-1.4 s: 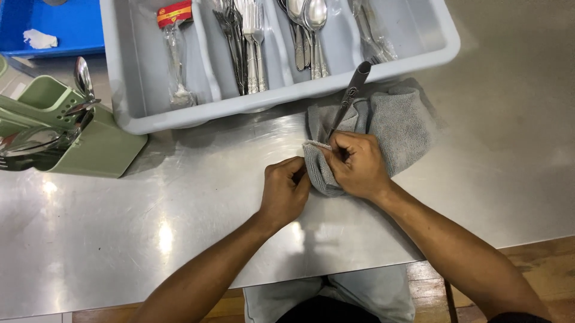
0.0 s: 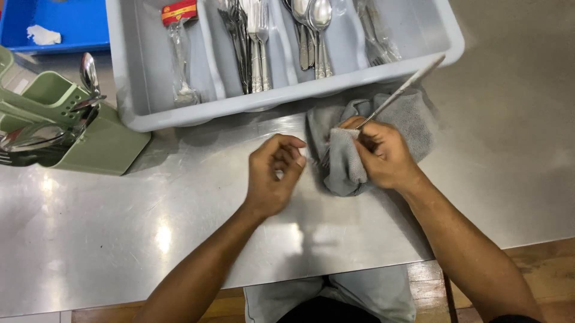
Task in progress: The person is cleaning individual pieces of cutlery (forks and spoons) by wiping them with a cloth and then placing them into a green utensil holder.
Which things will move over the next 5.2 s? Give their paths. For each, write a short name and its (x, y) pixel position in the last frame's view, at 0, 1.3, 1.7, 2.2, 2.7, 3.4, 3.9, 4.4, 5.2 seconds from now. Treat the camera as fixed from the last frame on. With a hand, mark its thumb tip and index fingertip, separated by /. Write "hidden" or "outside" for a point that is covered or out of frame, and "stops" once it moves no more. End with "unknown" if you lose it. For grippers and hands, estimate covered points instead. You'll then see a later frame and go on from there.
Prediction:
gray cloth: (359, 144) (363, 133) (372, 131) (381, 128) (367, 122) (363, 142) (373, 130) (372, 135) (375, 131)
silver metal fork: (376, 113) (325, 185) (312, 160) (306, 156) (315, 166) (331, 181) (305, 163) (291, 155) (77, 168)
left hand: (302, 158)/(303, 147) (315, 174)/(334, 162) (315, 161)/(321, 165) (304, 157)/(321, 172) (319, 167)/(325, 180) (334, 188)/(330, 198) (308, 164)/(321, 172) (309, 155)/(309, 161) (117, 119)/(109, 125)
right hand: (344, 140)/(340, 144) (361, 114)/(357, 129) (391, 97)/(374, 110) (416, 100)/(399, 78) (322, 162)/(328, 124) (346, 137)/(348, 154) (374, 119)/(368, 134) (318, 179)/(326, 177) (322, 163)/(341, 169)

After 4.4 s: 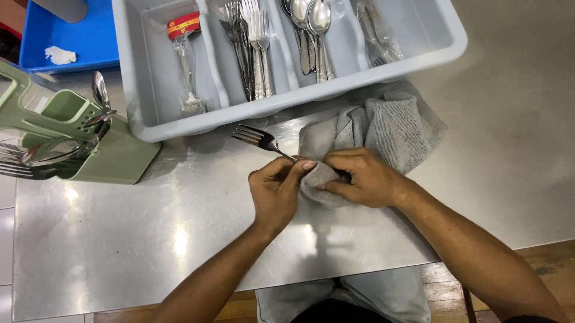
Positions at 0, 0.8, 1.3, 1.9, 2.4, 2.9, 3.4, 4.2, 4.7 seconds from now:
gray cloth: (373, 136) (376, 132) (377, 131) (381, 131) (379, 131) (379, 129) (380, 127) stops
silver metal fork: (293, 160) (87, 181) outside (51, 146) (53, 141) stops
left hand: (311, 158)/(311, 165) (123, 134)/(116, 140) outside (49, 168)/(17, 147) (61, 186)/outside (44, 229)/outside (253, 52)/(251, 51) (262, 57)/(259, 55) (295, 105)/(296, 100)
right hand: (321, 182)/(329, 180) (324, 166)/(344, 171) (324, 167)/(352, 168) (324, 170)/(353, 168) (323, 169)/(353, 167) (321, 167)/(352, 165) (321, 163)/(352, 165) (326, 160)/(344, 168) (336, 140)/(338, 155)

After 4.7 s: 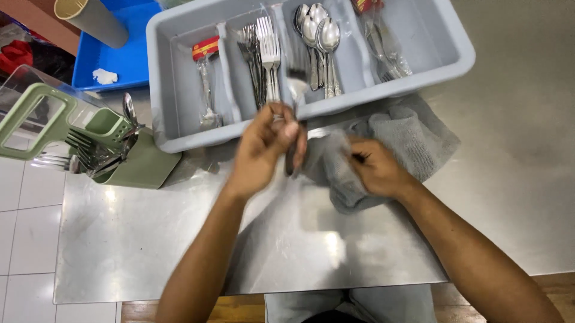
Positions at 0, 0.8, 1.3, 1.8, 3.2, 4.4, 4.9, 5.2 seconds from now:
gray cloth: (386, 139) (380, 135) (376, 143) (375, 143) (394, 141) (404, 135) (414, 135) (409, 134)
silver metal fork: (294, 121) (323, 166) (336, 166) (332, 166) (317, 173) (304, 165) (321, 172) (322, 175)
left hand: (293, 123)/(295, 118) (320, 174)/(330, 170) (330, 171)/(337, 172) (328, 169)/(333, 173) (319, 175)/(321, 201) (303, 169)/(316, 171) (319, 176)/(326, 180) (321, 178)/(327, 182)
right hand: (341, 154)/(343, 168) (331, 162)/(338, 150) (351, 144)/(358, 141) (369, 124)/(374, 121) (330, 146)/(333, 143) (327, 170)/(329, 160) (337, 140)/(347, 140) (326, 155)/(339, 158)

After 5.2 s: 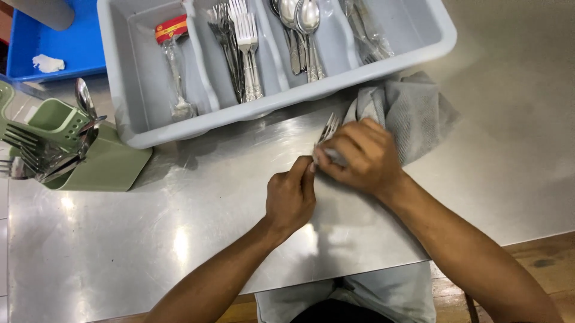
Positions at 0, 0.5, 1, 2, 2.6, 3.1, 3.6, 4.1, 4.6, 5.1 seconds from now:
gray cloth: (402, 115) (408, 111) (416, 111) (408, 109) (403, 109) (407, 107) (401, 111) (405, 95) (383, 124) (389, 118)
silver metal fork: (313, 163) (314, 160) (318, 162) (314, 164) (313, 164) (314, 165) (312, 165) (306, 163) (302, 154) (290, 146)
left hand: (311, 167)/(317, 171) (311, 164)/(317, 169) (315, 167)/(319, 172) (316, 163)/(321, 178) (316, 165)/(320, 181) (317, 163)/(320, 179) (316, 164)/(319, 180) (305, 166)/(320, 170) (310, 167)/(315, 171) (309, 159)/(302, 157)
right hand: (318, 142)/(331, 144) (323, 133)/(337, 134) (342, 111)/(352, 115) (325, 123)/(337, 119) (317, 139)/(327, 134) (321, 133)/(331, 125) (315, 148)/(323, 141) (364, 98)/(366, 96) (312, 157)/(307, 150) (326, 138)/(329, 134)

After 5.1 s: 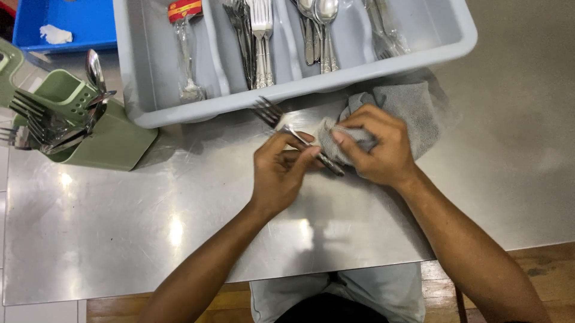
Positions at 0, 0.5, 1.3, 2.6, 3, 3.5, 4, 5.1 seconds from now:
gray cloth: (402, 117) (390, 125) (391, 124) (398, 115) (402, 116) (397, 120) (399, 113) (397, 114)
silver metal fork: (299, 137) (300, 146) (303, 145) (294, 140) (274, 133) (306, 162) (307, 159) (304, 157)
left hand: (317, 152)/(311, 149) (311, 148)/(307, 149) (299, 139)/(309, 153) (284, 130)/(283, 134) (259, 124)/(260, 110) (317, 161)/(323, 157) (310, 157)/(320, 153) (305, 152)/(321, 149)
right hand: (336, 132)/(340, 129) (316, 160)/(314, 136) (320, 158)/(326, 152) (318, 151)/(340, 153) (326, 154)/(343, 153) (322, 153)/(330, 149) (321, 133)/(328, 130) (322, 145)/(329, 138)

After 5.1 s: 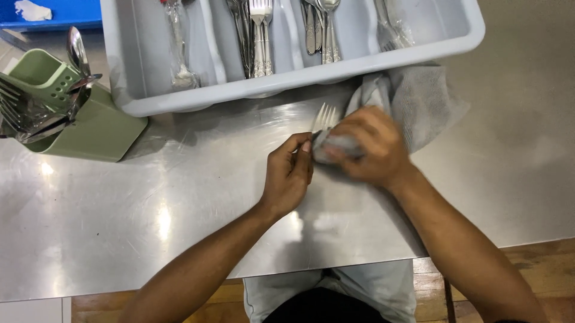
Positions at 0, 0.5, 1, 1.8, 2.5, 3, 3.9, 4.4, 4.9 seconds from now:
gray cloth: (406, 108) (407, 107) (420, 99) (419, 95) (405, 105) (418, 98) (412, 101) (409, 103) (415, 100)
silver metal fork: (305, 151) (312, 152) (313, 161) (313, 160) (306, 156) stops
left hand: (306, 146)/(322, 143) (312, 151)/(325, 147) (317, 153)/(328, 153) (322, 153)/(328, 151) (316, 148)/(326, 164) (312, 156)/(315, 166) (311, 154)/(310, 169) (309, 152)/(309, 168) (309, 149)/(308, 167)
right hand: (326, 138)/(332, 131) (322, 132)/(334, 132) (343, 104)/(352, 109) (349, 99)/(359, 104) (322, 144)/(331, 131) (328, 123)/(345, 118) (322, 133)/(329, 128) (321, 137)/(323, 130) (323, 126)/(333, 126)

